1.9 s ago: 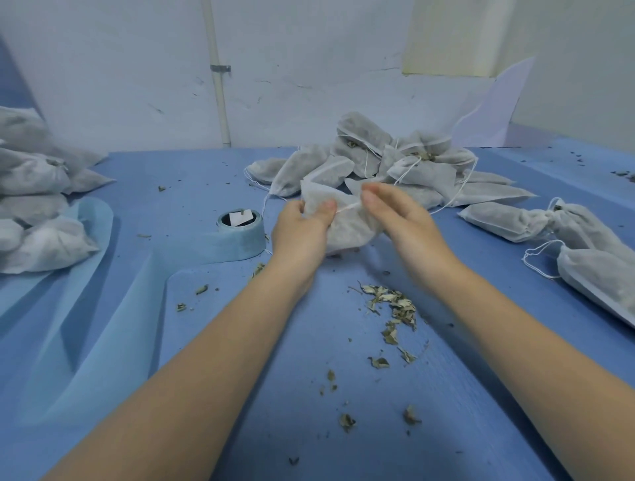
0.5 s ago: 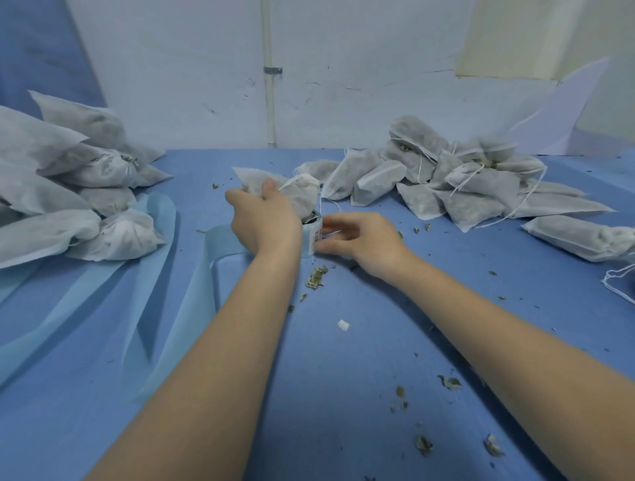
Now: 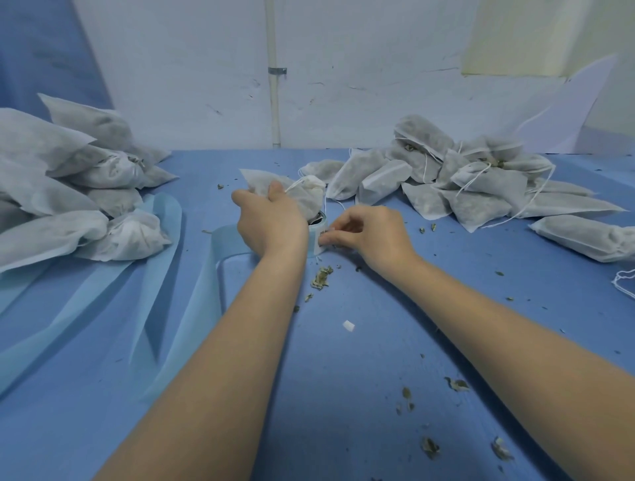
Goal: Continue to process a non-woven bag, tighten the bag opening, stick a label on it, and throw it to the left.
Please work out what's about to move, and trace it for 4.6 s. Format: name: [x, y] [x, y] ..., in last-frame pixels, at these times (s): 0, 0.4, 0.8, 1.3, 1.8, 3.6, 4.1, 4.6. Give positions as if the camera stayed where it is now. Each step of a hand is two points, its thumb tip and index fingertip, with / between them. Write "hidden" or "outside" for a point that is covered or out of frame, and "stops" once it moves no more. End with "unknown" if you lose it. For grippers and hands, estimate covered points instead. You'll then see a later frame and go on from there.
white non-woven herb bag: [291, 194] [292, 193] [342, 176] [374, 203] [379, 197] [114, 118] stops
white non-woven herb bag: [492, 182] [492, 182] [492, 182] [492, 182] [492, 182] [492, 182] [492, 182] [474, 198]
white barcode label: [319, 241] [322, 256] [362, 186] [381, 203] [385, 205] hidden hidden hidden
left hand: [265, 181]/[254, 189] [267, 179]/[257, 189] [335, 166]/[325, 178] [373, 184]/[376, 191] [384, 219]/[384, 199] unknown
right hand: [317, 242]/[328, 236] [319, 258]/[329, 256] [367, 186]/[367, 186] [382, 199]/[388, 197] [382, 180]/[390, 170] [474, 162]/[455, 176] [534, 198]/[530, 196] [518, 199]/[499, 200]

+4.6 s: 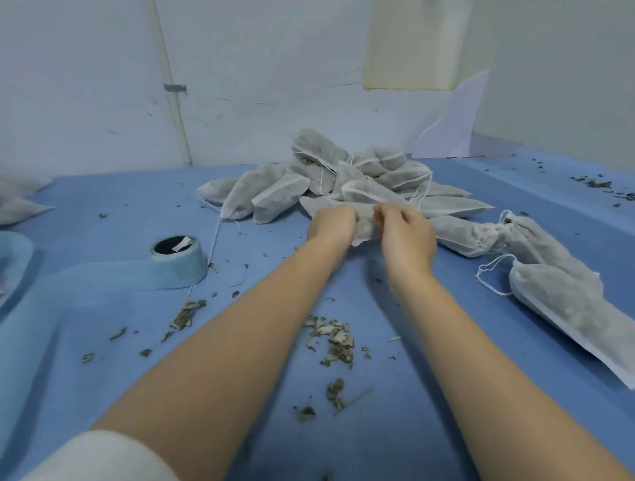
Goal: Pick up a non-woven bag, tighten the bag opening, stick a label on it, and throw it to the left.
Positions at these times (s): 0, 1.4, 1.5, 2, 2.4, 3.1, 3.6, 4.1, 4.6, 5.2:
white non-woven herb bag: [365, 206] [254, 269] [253, 269] [266, 259] [272, 256] [267, 271] [269, 281] [265, 284] [268, 285] [246, 281]
left hand: [350, 222]/[347, 226] [298, 248]/[305, 243] [291, 245]/[303, 242] [304, 233]/[310, 248] [293, 216]/[300, 222] [282, 215]/[286, 232] [275, 217]/[285, 232] [282, 216]/[289, 219] [294, 221]/[296, 225] [282, 221]/[288, 230]
right hand: [385, 207]/[369, 210] [321, 225]/[315, 264] [318, 223]/[313, 260] [321, 231]/[328, 238] [307, 225]/[296, 214] [295, 247]/[266, 218] [293, 236]/[291, 241] [294, 225]/[309, 229] [297, 230]/[302, 237] [291, 231]/[285, 233]

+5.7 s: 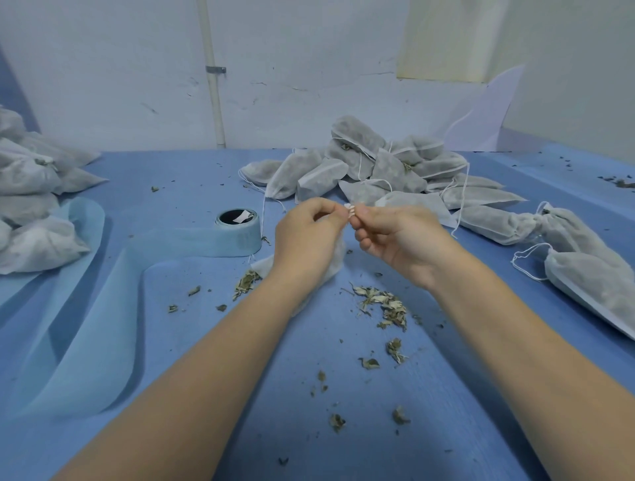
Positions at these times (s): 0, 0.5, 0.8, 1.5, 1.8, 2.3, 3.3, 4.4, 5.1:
white non-woven herb bag: [316, 260] [317, 257] [329, 257] [326, 264] [334, 256] [371, 283] [376, 230] [288, 177] [219, 179]
left hand: [343, 210]/[352, 217] [345, 204]/[358, 194] [347, 199]/[358, 195] [334, 203]/[329, 207] [347, 185]/[349, 196] [329, 181]/[333, 195] [370, 213]/[368, 223] [268, 167]/[271, 175] [199, 159]/[192, 172]
right hand: [351, 212]/[345, 217] [355, 205]/[354, 208] [354, 200]/[352, 205] [348, 199]/[346, 208] [352, 192]/[345, 201] [354, 188]/[351, 198] [406, 168]/[403, 170] [325, 203]/[319, 195] [223, 239]/[261, 212]

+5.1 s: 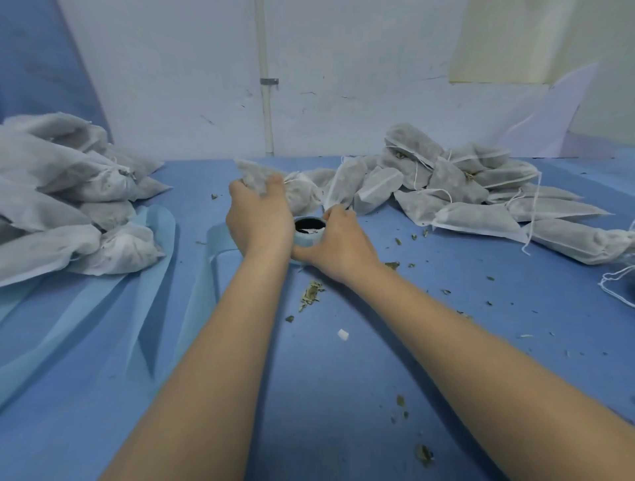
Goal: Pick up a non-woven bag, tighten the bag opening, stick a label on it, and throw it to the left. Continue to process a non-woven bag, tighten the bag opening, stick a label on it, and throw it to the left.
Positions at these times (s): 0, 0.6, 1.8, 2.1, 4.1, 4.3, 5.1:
white non-woven herb bag: [285, 189] [288, 195] [311, 175] [355, 190] hidden hidden hidden
white non-woven herb bag: [478, 219] [478, 219] [478, 219] [478, 219] [478, 219] [478, 219] [489, 203]
white barcode label: hidden [316, 248] [334, 201] [360, 195] hidden hidden hidden
left hand: [269, 170]/[259, 183] [270, 177]/[259, 191] [315, 164]/[309, 169] [357, 179]/[356, 178] unknown
right hand: [285, 248]/[320, 222] [318, 247]/[322, 230] [325, 204]/[344, 198] [352, 194]/[365, 187] [305, 112]/[287, 131] [414, 152]/[401, 152] [501, 212]/[495, 199]

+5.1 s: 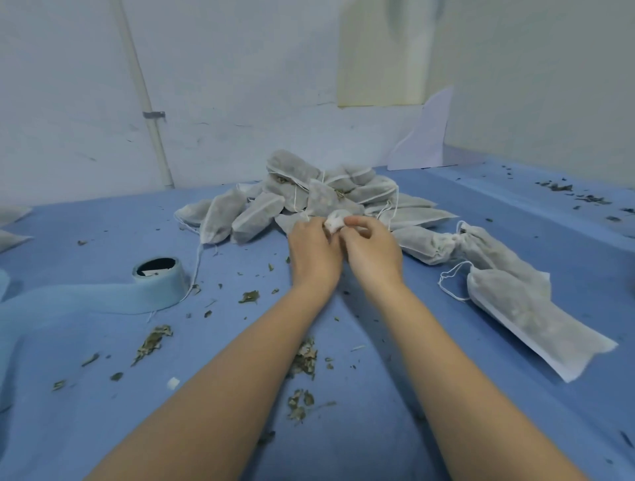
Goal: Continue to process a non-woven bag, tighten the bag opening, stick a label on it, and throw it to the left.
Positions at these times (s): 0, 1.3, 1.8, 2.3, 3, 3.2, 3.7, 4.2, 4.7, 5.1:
white non-woven herb bag: [337, 222] [285, 284] [241, 265] [245, 269] [218, 295] [231, 290] [201, 307] [200, 309] [193, 312] [196, 312]
left hand: [324, 224]/[326, 218] [290, 218]/[297, 197] [284, 217]/[277, 234] [281, 237]/[281, 242] [263, 236]/[276, 247] [262, 235]/[274, 244] [278, 248]/[282, 254] [269, 245]/[274, 254] [270, 238]/[271, 237] [266, 236]/[269, 238]
right hand: [343, 230]/[338, 219] [298, 219]/[280, 226] [317, 217]/[310, 249] [306, 238]/[281, 214] [276, 249]/[285, 237] [278, 253]/[273, 257] [292, 243]/[290, 261] [284, 255]/[276, 260] [285, 245]/[280, 246] [277, 241]/[278, 246]

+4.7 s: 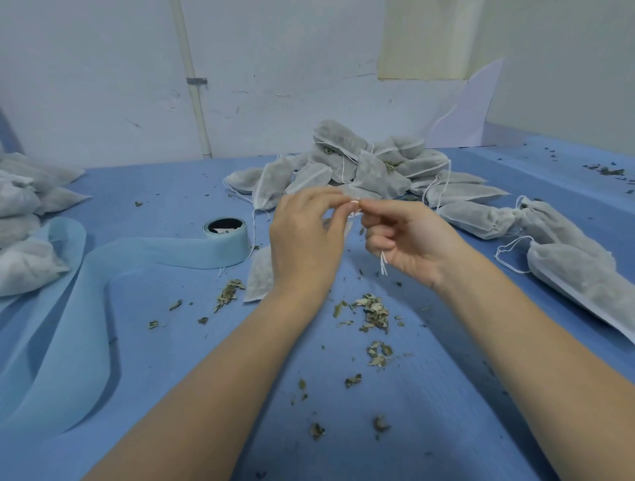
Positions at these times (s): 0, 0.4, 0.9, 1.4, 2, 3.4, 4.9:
white non-woven herb bag: [273, 266] [274, 266] [357, 291] [364, 251] [349, 234] [228, 193] [263, 178]
left hand: [349, 198]/[347, 199] [341, 198]/[341, 201] [325, 194]/[333, 198] [354, 191]/[328, 208] [328, 195]/[349, 214] [199, 173]/[189, 191] [259, 168]/[261, 174]
right hand: [357, 207]/[355, 208] [353, 203]/[351, 208] [348, 203]/[355, 210] [395, 181]/[397, 184] [356, 208]/[357, 207] [205, 251]/[237, 213] [254, 183]/[265, 178]

